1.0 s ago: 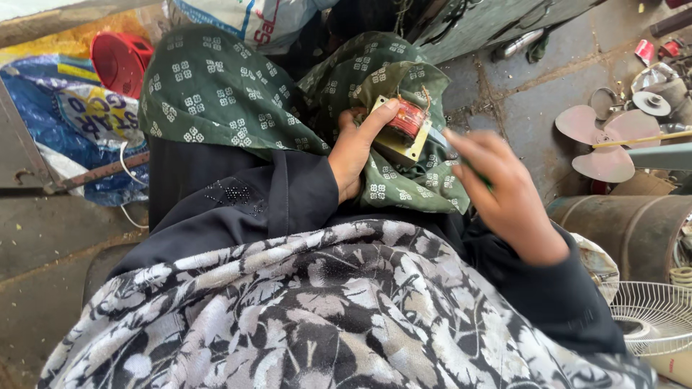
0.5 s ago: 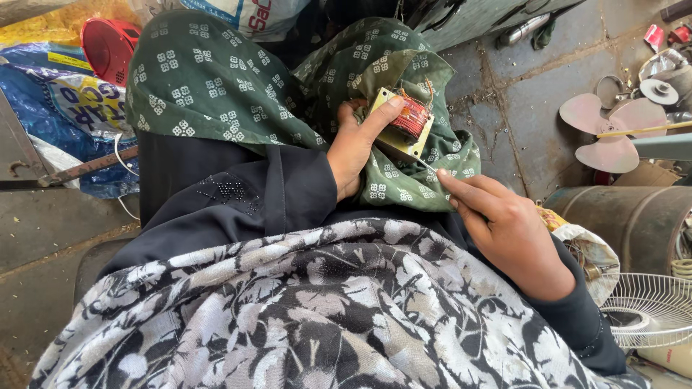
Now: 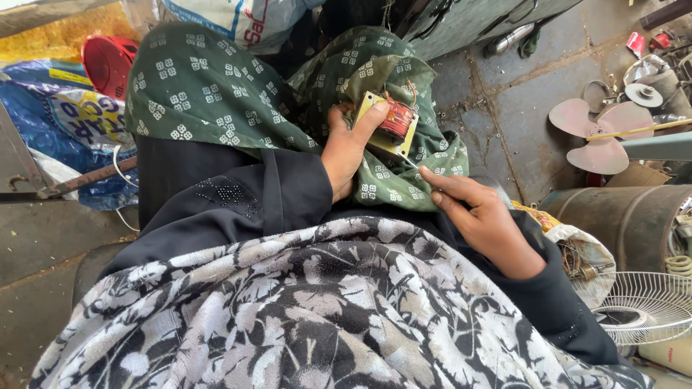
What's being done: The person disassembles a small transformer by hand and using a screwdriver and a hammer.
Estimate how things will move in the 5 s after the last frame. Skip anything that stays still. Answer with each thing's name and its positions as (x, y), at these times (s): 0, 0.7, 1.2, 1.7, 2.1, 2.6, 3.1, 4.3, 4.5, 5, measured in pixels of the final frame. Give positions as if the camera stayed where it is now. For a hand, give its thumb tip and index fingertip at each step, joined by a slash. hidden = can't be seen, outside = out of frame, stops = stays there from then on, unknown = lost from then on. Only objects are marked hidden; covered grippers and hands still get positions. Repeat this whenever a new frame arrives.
small transformer with red coil: (388, 124) (393, 131) (393, 138) (393, 140) (390, 143) (389, 140) (386, 142) (388, 134) (389, 130) (394, 127)
green-handled screwdriver: (429, 177) (437, 172) (434, 176) (430, 178) (423, 175) (419, 182) (415, 188) (433, 162) (451, 82) outside
left hand: (380, 108)/(361, 103) (393, 119)/(370, 102) (399, 126)/(378, 105) (404, 137)/(380, 107) (401, 133)/(385, 107) (401, 136)/(384, 107) (400, 132)/(383, 106) (378, 98)/(377, 102) (376, 98)/(379, 100) (388, 145)/(381, 90)
right hand: (433, 196)/(419, 167) (450, 195)/(433, 168) (449, 195)/(429, 171) (450, 199)/(424, 175) (443, 191)/(419, 172) (443, 202)/(414, 180) (426, 194)/(413, 174) (433, 178)/(426, 144) (453, 106)/(439, 49) outside

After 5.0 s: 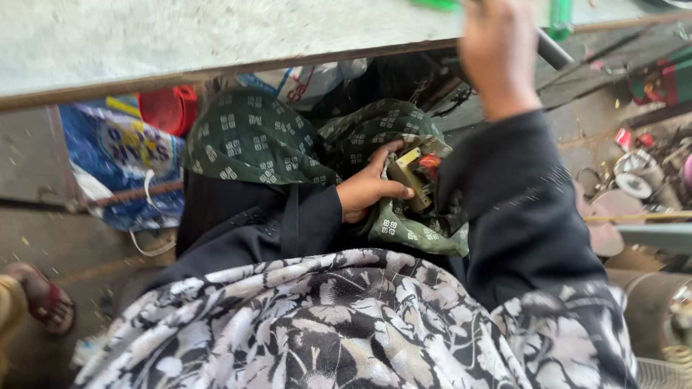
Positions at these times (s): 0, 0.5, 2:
small transformer with red coil: (415, 176) (414, 168) (430, 188)
hammer with dark gray handle: (546, 45) (532, 48) (569, 239)
left hand: (409, 191)/(406, 143) (417, 179)/(387, 147) (436, 213)/(433, 167)
right hand: (471, 12)/(471, 6) outside (520, 254)/(539, 220)

